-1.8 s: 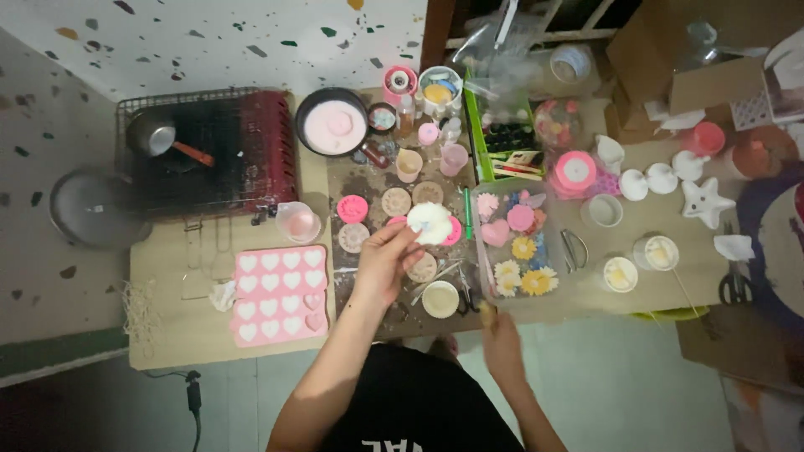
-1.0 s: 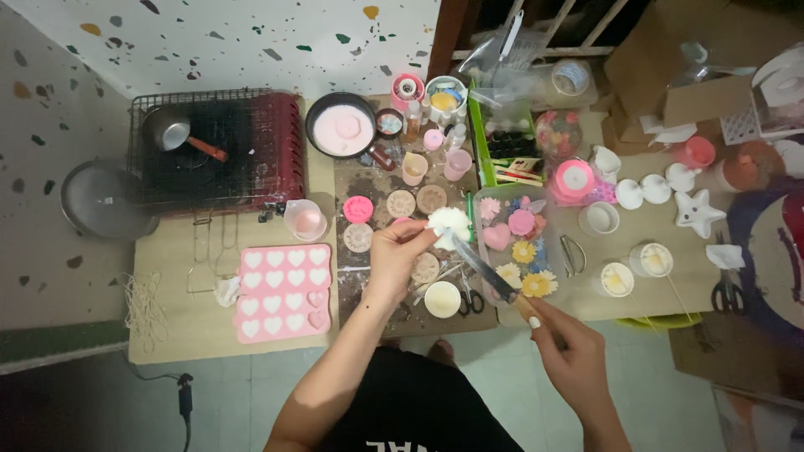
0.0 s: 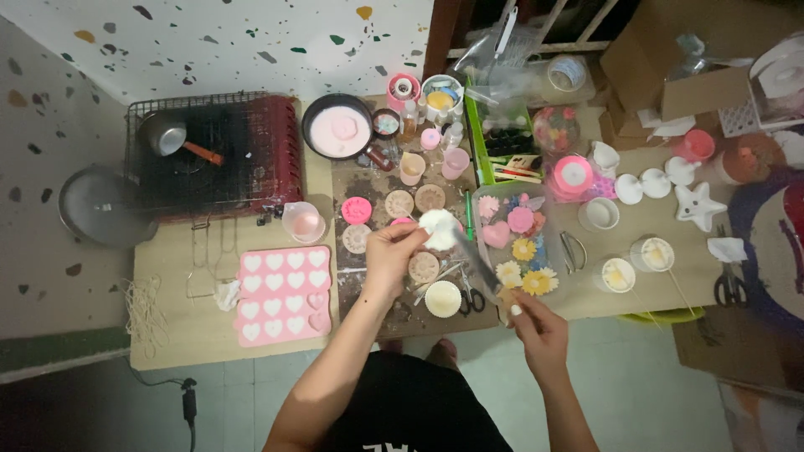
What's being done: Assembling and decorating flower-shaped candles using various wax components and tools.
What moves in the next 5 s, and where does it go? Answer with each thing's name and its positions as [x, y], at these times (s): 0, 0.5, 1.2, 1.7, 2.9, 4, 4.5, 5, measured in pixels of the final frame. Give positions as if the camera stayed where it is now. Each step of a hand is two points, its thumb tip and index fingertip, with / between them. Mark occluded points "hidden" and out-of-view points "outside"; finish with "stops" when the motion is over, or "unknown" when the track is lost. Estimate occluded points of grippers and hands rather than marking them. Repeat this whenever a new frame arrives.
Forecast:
white wax flower: [438, 230] [428, 217] [440, 220] [444, 226] [389, 258] hidden [383, 247] [383, 247]
wooden-handled knife: [487, 276] [479, 284] hidden hidden [470, 287] stops
thin translucent plastic stick: [441, 275] [441, 275] [441, 275] [441, 275] [441, 275] [464, 265] [503, 306] [511, 290]
left hand: [424, 232]/[424, 228] [414, 223]/[414, 216] [434, 237]/[425, 221] [440, 243]/[432, 229] [383, 255]/[382, 256] [457, 236]/[478, 247] [491, 301]/[512, 297] [438, 328]/[417, 298]
right hand: [518, 311]/[515, 293] [484, 328]/[485, 302] [457, 257]/[470, 240] [450, 246]/[456, 237] [533, 303]/[529, 301] [464, 284]/[464, 276] [498, 314]/[492, 289] [499, 298]/[497, 292]

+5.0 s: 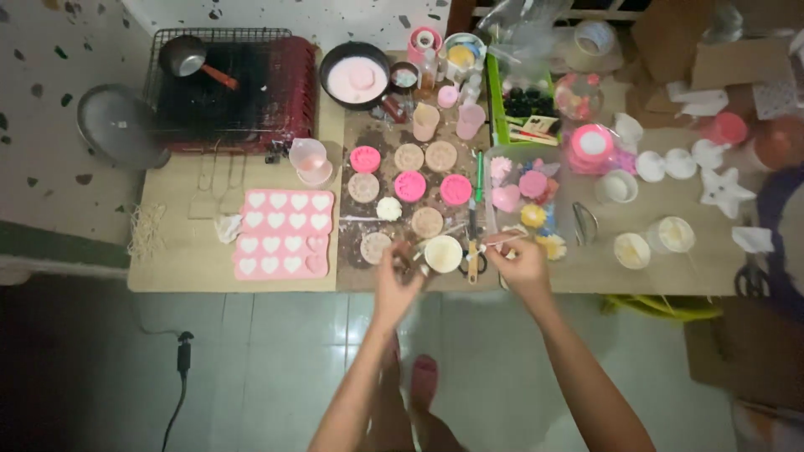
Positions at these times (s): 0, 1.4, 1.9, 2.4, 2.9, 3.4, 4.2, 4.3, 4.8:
white ribbed cup of cream wax: [442, 254] [338, 282] [365, 263] [362, 230] [360, 238] stops
crumpled white tissue: [227, 227] [227, 227] [227, 227] [227, 227] [219, 226] [294, 209] [373, 207] [366, 221] [423, 204]
thin translucent plastic stick: [502, 239] [434, 234] [420, 248] [421, 233] stops
left hand: [424, 270]/[406, 239] [360, 286]/[311, 269] [383, 275]/[337, 242] [364, 243]/[319, 216] [206, 226]/[193, 224] [258, 209]/[254, 203] [326, 204]/[305, 158] [341, 207]/[316, 159] [395, 217]/[380, 184]
right hand: [489, 246]/[488, 241] [456, 225]/[458, 214] [414, 230]/[417, 216] [410, 220]/[414, 206] [404, 200]/[406, 189] [275, 215]/[273, 202] [370, 185]/[346, 173] [355, 211]/[339, 180] [415, 203]/[409, 190]

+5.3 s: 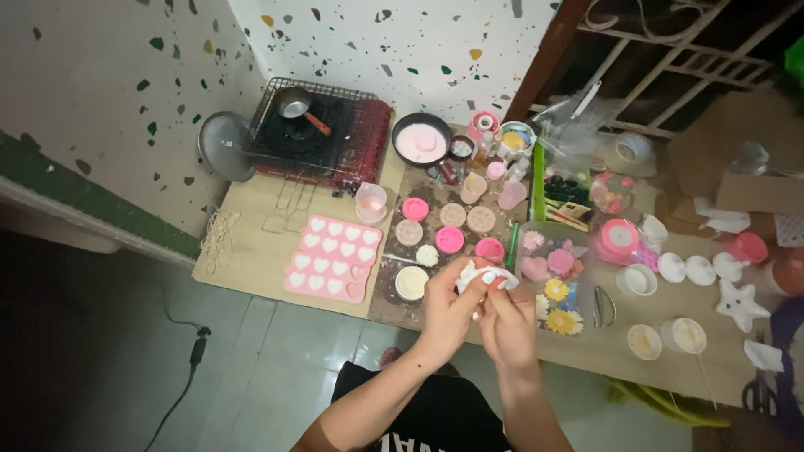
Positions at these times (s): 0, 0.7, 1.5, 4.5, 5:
crumpled white tissue: [485, 276] [488, 278] [420, 313] [396, 249] [396, 249]
left hand: [488, 276]/[491, 268] [481, 276]/[483, 258] [416, 310]/[421, 301] unknown
right hand: [497, 281]/[487, 265] [501, 278]/[490, 268] [432, 311]/[430, 310] [635, 90]/[639, 79] [673, 60]/[670, 59]

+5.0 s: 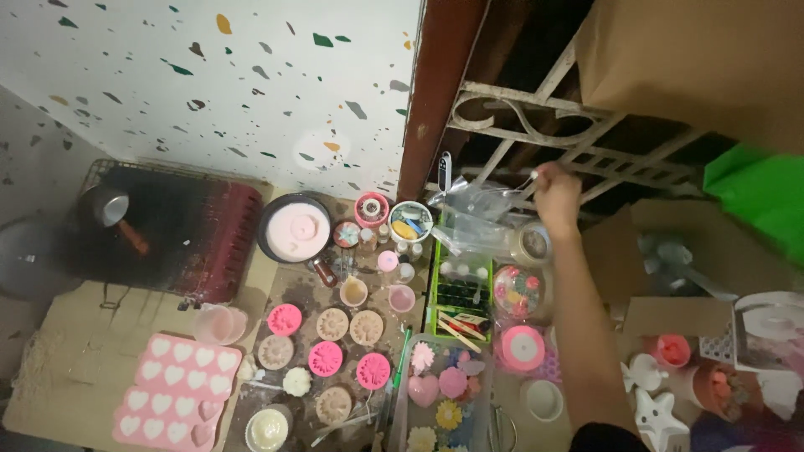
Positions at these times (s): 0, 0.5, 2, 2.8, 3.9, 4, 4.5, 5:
white ribbed cup of cream wax: [266, 431] [266, 431] [266, 431] [276, 443] outside outside outside outside
candle wick with metal tab: [519, 187] [521, 215] outside hidden outside outside outside outside
right hand: [546, 174]/[543, 172] [545, 209]/[542, 204] outside outside outside outside outside outside

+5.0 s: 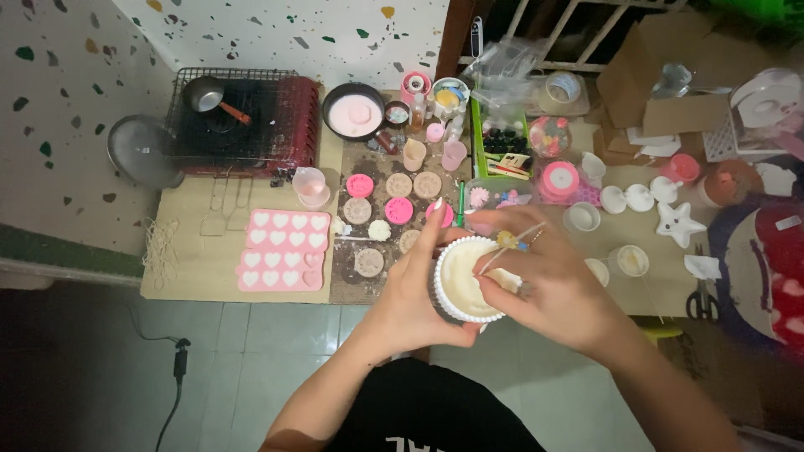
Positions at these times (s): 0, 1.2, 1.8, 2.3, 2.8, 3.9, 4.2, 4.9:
white ribbed cup of cream wax: [476, 279] [478, 276] [475, 273] [469, 267] [453, 240] [662, 223] [658, 221] [640, 227]
candle wick with metal tab: [510, 247] [517, 254] [513, 256] [486, 244] [466, 227] hidden hidden hidden
left hand: [478, 328]/[437, 202] [479, 325]/[447, 196] [476, 323]/[445, 194] [468, 312]/[432, 188] [454, 282]/[425, 184] [682, 242]/[673, 186] [677, 241]/[673, 189] [671, 236]/[664, 193]
right hand: [482, 288]/[485, 269] [482, 286]/[487, 274] [481, 283]/[485, 274] [535, 269]/[521, 230] [526, 354]/[525, 360] outside outside [782, 351]/[770, 349]

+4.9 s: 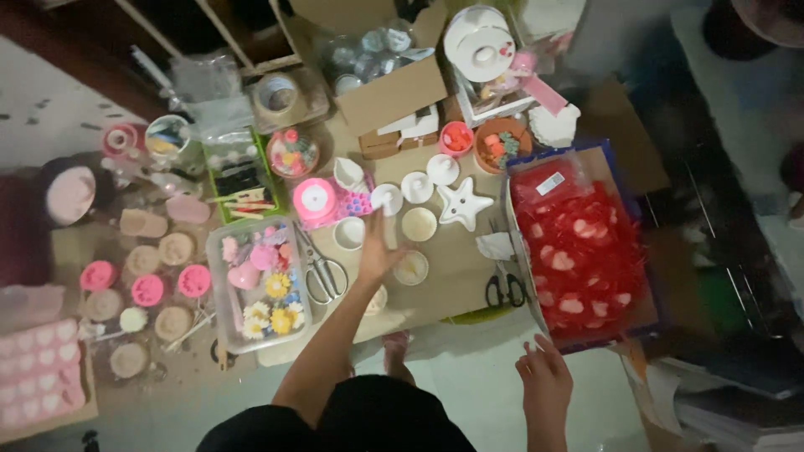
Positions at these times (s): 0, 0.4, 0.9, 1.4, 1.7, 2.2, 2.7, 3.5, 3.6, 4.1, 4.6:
wooden-handled knife: [221, 345] [221, 345] [221, 345] [221, 345] [191, 331] [120, 349] stops
left hand: [405, 249]/[378, 206] [383, 343]/[378, 303] [244, 435]/[212, 384] [222, 374]/[223, 356] outside outside outside outside outside outside outside
right hand: [535, 345]/[534, 339] [389, 332]/[380, 321] [264, 404]/[259, 363] outside/[92, 447] [136, 410]/[139, 404] [107, 378]/[111, 369] [125, 348]/[97, 309] [111, 340]/[105, 300] [112, 339]/[110, 301] [89, 354]/[85, 342] [73, 330]/[69, 326]

